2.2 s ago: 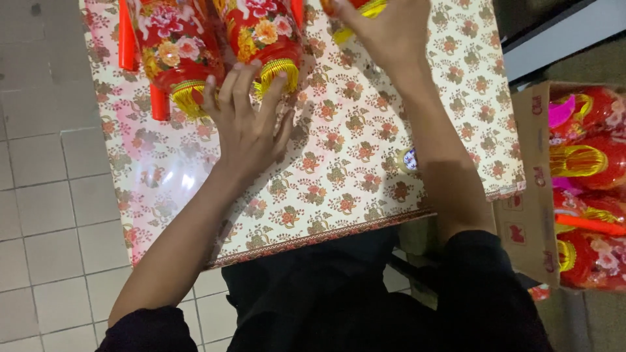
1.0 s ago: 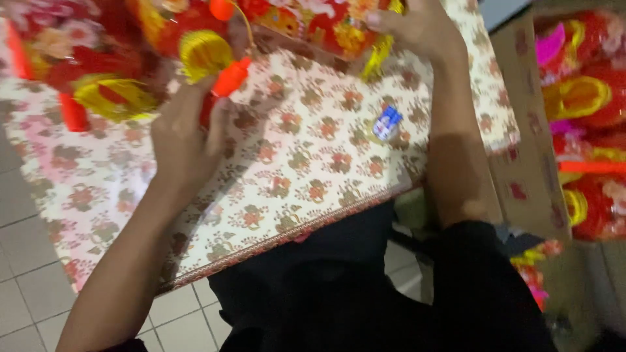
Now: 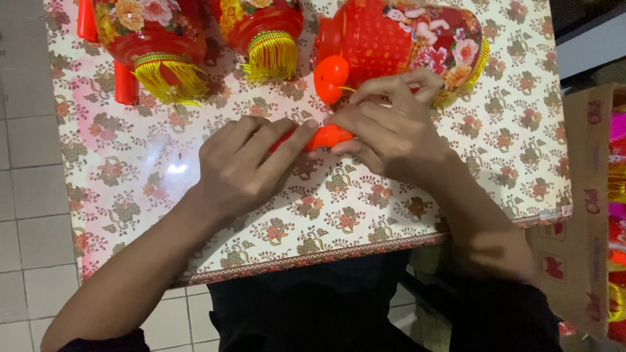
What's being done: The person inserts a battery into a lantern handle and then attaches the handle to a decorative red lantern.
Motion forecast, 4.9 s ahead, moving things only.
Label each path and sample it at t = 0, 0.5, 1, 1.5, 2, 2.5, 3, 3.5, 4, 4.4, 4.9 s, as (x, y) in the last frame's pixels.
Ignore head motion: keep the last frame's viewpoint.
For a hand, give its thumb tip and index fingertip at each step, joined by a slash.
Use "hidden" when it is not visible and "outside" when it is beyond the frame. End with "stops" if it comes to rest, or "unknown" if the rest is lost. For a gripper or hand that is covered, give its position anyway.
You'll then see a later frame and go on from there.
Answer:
orange-red tubular lantern handle: (289, 143) (296, 144) (291, 146) (294, 152) (286, 153) (295, 144) (301, 152) (300, 146) (301, 136) (282, 111) (284, 104)
orange-red handle cap on a yellow wire: (337, 135) (341, 138) (345, 144) (352, 144) (349, 151) (362, 136) (365, 144) (355, 137) (350, 129) (350, 129) (346, 157)
left hand: (316, 141)/(309, 125) (319, 165)/(310, 118) (312, 161)/(294, 132) (321, 158)/(284, 144) (304, 171)/(277, 137) (314, 165)/(290, 131) (320, 158)/(298, 131) (292, 155)/(293, 134) (288, 137)/(298, 116) (287, 123)/(277, 105) (285, 118)/(276, 94)
right hand: (331, 149)/(334, 120) (333, 146)/(338, 123) (344, 145)/(338, 132) (354, 152)/(347, 124) (361, 131)/(339, 136) (360, 155)/(352, 119) (365, 158)/(353, 133) (354, 145)/(347, 118) (347, 134)/(351, 120) (348, 127)/(343, 117) (365, 78)/(368, 64)

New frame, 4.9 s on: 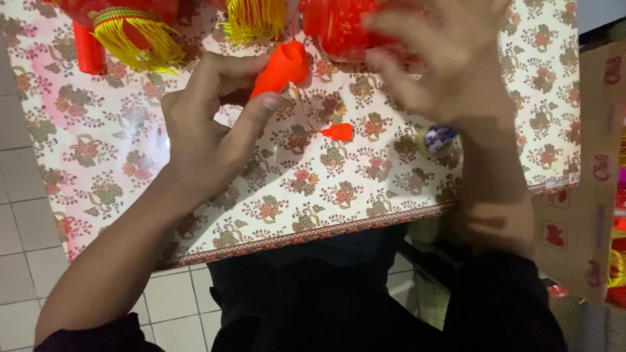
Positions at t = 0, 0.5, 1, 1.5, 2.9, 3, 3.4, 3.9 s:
orange-red tubular lantern handle: (274, 76) (303, 109) (347, 181) (342, 174) (340, 182) (341, 181) (338, 176) (335, 197)
blue and white AA battery: hidden hidden (437, 150) (470, 156) (404, 204) (404, 206) (380, 199) hidden
left hand: (277, 94)/(264, 65) (308, 116)/(284, 110) (346, 184)/(341, 182) (339, 177)/(361, 166) (349, 193)/(361, 180) (349, 192)/(361, 178) (355, 193)/(365, 173) (340, 207)/(354, 193)
right hand: (369, 42)/(373, 24) (459, 91)/(474, 79) (445, 135)/(460, 142) (472, 154)/(487, 151) (420, 211)/(426, 202) (437, 212)/(407, 196) (374, 207)/(403, 208) (407, 186)/(417, 169)

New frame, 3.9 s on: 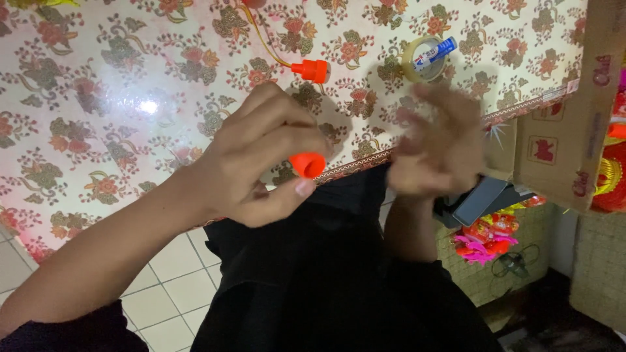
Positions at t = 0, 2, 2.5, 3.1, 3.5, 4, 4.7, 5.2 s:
orange-red tubular lantern handle: (304, 160) (222, 83) (227, 75) (243, 69) (235, 59) (239, 56) (234, 36) (215, 58)
orange-red handle cap on a yellow wire: (311, 70) (311, 70) (294, 95) outside (263, 17) (268, 13) (268, 8) (261, 34)
blue and white AA battery: (433, 54) (250, 79) (248, 67) (264, 39) (251, 33) hidden hidden hidden
left hand: (312, 173)/(328, 152) (243, 96)/(271, 75) (248, 77)/(227, 69) (281, 83)/(273, 53) (272, 71)/(278, 53) (259, 60)/(275, 23) (245, 41)/outside (241, 57)/(246, 64)
right hand: (394, 132)/(406, 109) (332, 61)/(319, 49) (306, 74)/(277, 91) outside (273, 19)/outside (278, 11)/outside (272, 42)/outside (265, 44)/(268, 24)

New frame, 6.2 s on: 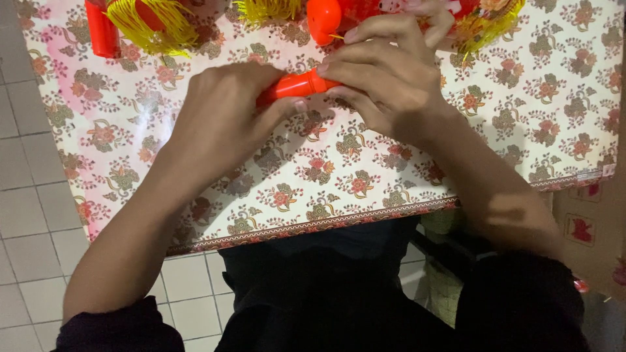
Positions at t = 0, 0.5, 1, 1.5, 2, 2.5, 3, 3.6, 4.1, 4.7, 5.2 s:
red floral lantern with yellow fringe: (425, 12) (425, 12) (425, 12) (425, 12) (425, 12) (425, 12) (425, 12) (425, 12) outside outside outside
orange-red tubular lantern handle: (282, 90) (293, 75) (281, 88) (278, 85) (288, 87) (285, 93) (291, 86) (308, 96) (269, 40) (204, 39) (205, 26)
orange-red handle cap on a yellow wire: (322, 80) (330, 70) (330, 77) (325, 79) (333, 76) (336, 87) (335, 82) (348, 78) outside outside outside
left hand: (309, 103)/(283, 77) (304, 88)/(292, 71) (308, 93)/(291, 58) (303, 92)/(277, 72) (316, 104)/(284, 83) (315, 96)/(293, 88) (317, 89)/(305, 88) (324, 107)/(301, 86) (266, 63)/(273, 9) (195, 60)/(231, 25) (195, 43)/outside
right hand: (322, 87)/(325, 70) (328, 85)/(329, 57) (328, 93)/(329, 63) (322, 92)/(327, 69) (334, 88)/(335, 64) (341, 93)/(339, 73) (343, 98)/(340, 81) (356, 86)/(349, 38) outside (403, 55)/outside (396, 59)/outside

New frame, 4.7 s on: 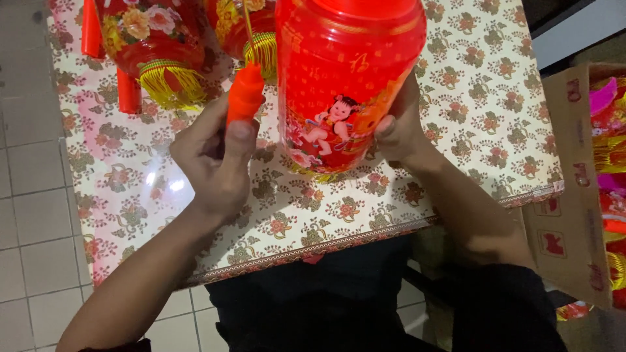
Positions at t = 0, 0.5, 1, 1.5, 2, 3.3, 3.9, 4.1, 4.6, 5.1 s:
red floral lantern with yellow fringe: (344, 83) (349, 80) (372, 42) (368, 55) (377, 73) stops
orange-red tubular lantern handle: (241, 112) (239, 103) (270, 115) (281, 131) (286, 136) (300, 139) (300, 133) (304, 134) (304, 142) (295, 145)
orange-red handle cap on a yellow wire: (249, 81) (244, 61) (292, 101) (322, 130) (327, 132) (330, 137) (335, 133) (326, 132) (330, 137) (320, 141)
left hand: (237, 127)/(256, 102) (234, 115)/(249, 78) (274, 118)/(269, 98) (295, 133)/(300, 118) (305, 125)/(302, 121) (307, 147)/(305, 128) (310, 147)/(314, 122) (301, 139)/(306, 122) (306, 150)/(307, 130) (309, 150)/(302, 139)
right hand: (380, 117)/(353, 34) (375, 120)/(368, 26) (372, 72)/outside (381, 97)/(371, 43) (315, 148)/(326, 121) (311, 156)/(318, 125) (321, 152)/(331, 122) (313, 148)/(318, 119) (322, 149)/(330, 126) (315, 151)/(314, 127)

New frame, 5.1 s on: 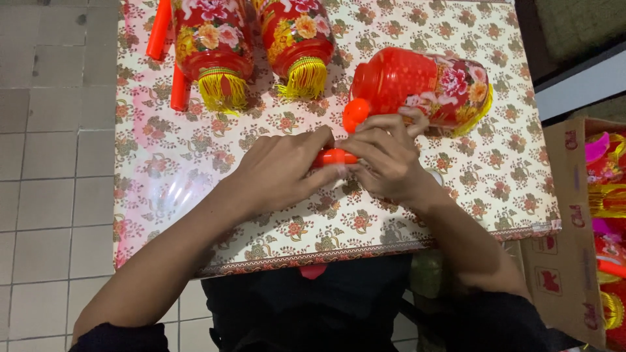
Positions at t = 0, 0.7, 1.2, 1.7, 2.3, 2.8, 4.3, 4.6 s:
orange-red tubular lantern handle: (321, 157) (312, 152) (310, 165) (308, 148) (306, 127) (325, 155) (337, 143) (347, 158)
orange-red handle cap on a yellow wire: (343, 156) (340, 149) (334, 157) (358, 132) (336, 165) (336, 165) (336, 165) hidden
left hand: (335, 162)/(327, 153) (333, 159)/(331, 151) (325, 148)/(330, 167) (320, 121)/(326, 134) (325, 127)/(334, 128) (338, 156)/(341, 163) (351, 157)/(365, 130) (359, 168)/(366, 144)
right hand: (338, 165)/(339, 144) (337, 161)/(339, 141) (334, 164)/(335, 150) (352, 132)/(351, 117) (334, 152)/(340, 147) (341, 155)/(343, 148) (412, 180)/(415, 178) (410, 172)/(416, 166)

